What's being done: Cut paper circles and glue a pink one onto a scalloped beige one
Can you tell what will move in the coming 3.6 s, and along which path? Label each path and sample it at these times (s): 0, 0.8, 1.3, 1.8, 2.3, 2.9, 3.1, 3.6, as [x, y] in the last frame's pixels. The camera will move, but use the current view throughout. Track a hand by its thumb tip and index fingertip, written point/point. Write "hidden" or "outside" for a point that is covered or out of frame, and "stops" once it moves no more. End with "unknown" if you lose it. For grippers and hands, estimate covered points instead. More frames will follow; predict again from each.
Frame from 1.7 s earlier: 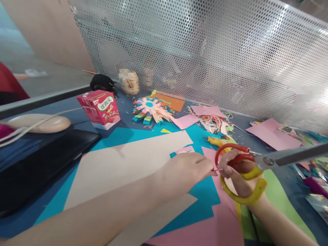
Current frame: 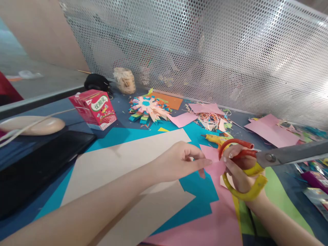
scissors with red and yellow handles: [268, 159] [251, 158] [248, 162] [233, 159] [220, 166] [220, 166] [221, 165] [220, 162]
pink paper circle: [215, 167] [208, 153] [206, 150] [201, 145] [197, 144] [195, 143] [195, 143] [192, 138]
left hand: [216, 165]/[204, 176] [218, 163]/[205, 159] [215, 158]/[209, 158] [216, 148]/[210, 151] [213, 151]/[200, 151] [204, 150]/[194, 152] [203, 149]/[193, 152] [202, 143]/[195, 146]
right hand: [222, 157]/[230, 159] [215, 158]/[220, 160] [211, 161]/[219, 164] [213, 166]/[213, 163] [203, 177]/[206, 172] [203, 176]/[207, 173] [204, 177]/[207, 173] [204, 174]/[210, 173]

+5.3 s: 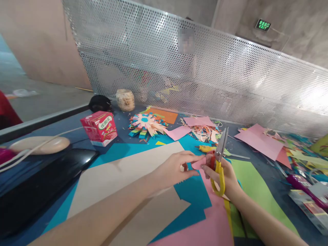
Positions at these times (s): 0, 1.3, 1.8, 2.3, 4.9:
scissors with red and yellow handles: [218, 159] hidden hidden [215, 169] hidden
pink paper circle: [199, 163] [198, 168] [200, 168] [197, 165] [187, 145]
left hand: [200, 174]/[206, 158] [204, 179]/[196, 170] [207, 175]/[200, 169] [204, 166]/[191, 167] [191, 146]/[186, 145]

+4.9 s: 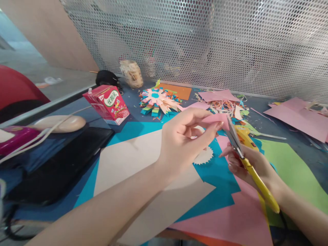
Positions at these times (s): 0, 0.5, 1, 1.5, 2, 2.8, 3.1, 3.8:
pink paper circle: [217, 121] [217, 121] [216, 121] [216, 121] [217, 123] [221, 128] [219, 124] [209, 107]
left hand: [224, 123]/[216, 122] [220, 125]/[218, 123] [221, 126]/[216, 123] [222, 126]/[214, 123] [223, 125]/[214, 128] [229, 132]/[217, 139] [226, 128]/[220, 132] [212, 112]/[208, 112]

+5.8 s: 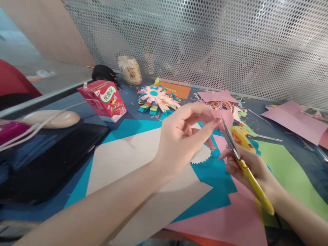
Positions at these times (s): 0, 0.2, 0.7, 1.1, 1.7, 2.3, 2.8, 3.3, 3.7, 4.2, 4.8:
pink paper circle: [223, 118] [223, 117] [219, 118] [218, 119] [223, 124] [219, 115] [210, 110] [210, 106] [213, 107] [218, 111] [225, 114]
left hand: [221, 122]/[218, 120] [224, 121]/[218, 122] [221, 123]/[215, 119] [221, 124]/[213, 120] [227, 130]/[219, 135] [220, 120]/[215, 122] [216, 114]/[197, 106] [210, 113]/[204, 104] [217, 115]/[205, 102] [216, 120]/[211, 109] [217, 124]/[215, 111]
right hand: [223, 163]/[235, 169] [222, 164]/[233, 168] [223, 163]/[224, 164] [222, 162]/[223, 163] [223, 159]/[223, 164] [222, 158]/[224, 167] [220, 160]/[225, 169] [221, 161]/[223, 168] stops

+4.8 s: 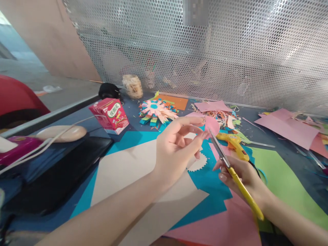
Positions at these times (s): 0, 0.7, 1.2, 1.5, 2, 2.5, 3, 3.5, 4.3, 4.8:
pink paper circle: [212, 126] [212, 127] [214, 128] [215, 128] [215, 126] [215, 126] [215, 127] [214, 126] [212, 129] [206, 133]
left hand: [207, 134]/[203, 125] [208, 134]/[203, 127] [209, 136]/[203, 129] [211, 135]/[202, 127] [212, 135]/[200, 121] [212, 137]/[201, 125] [212, 137]/[203, 129] [212, 137]/[203, 129] [215, 138]/[205, 131] [217, 141]/[204, 129]

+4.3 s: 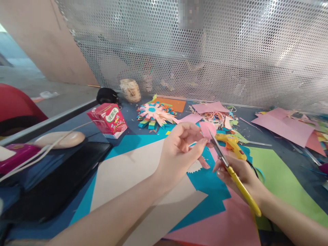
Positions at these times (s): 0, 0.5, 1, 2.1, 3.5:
pink paper circle: [208, 130] [202, 134] [202, 135] [202, 132] [198, 125]
left hand: [210, 139]/[200, 133] [212, 141]/[200, 131] [211, 132]/[209, 142] [207, 131]/[204, 137] [205, 130]/[194, 122]
right hand: [212, 171]/[217, 175] [213, 170]/[216, 174] [213, 169]/[219, 175] [212, 167]/[219, 174] [212, 168]/[214, 166]

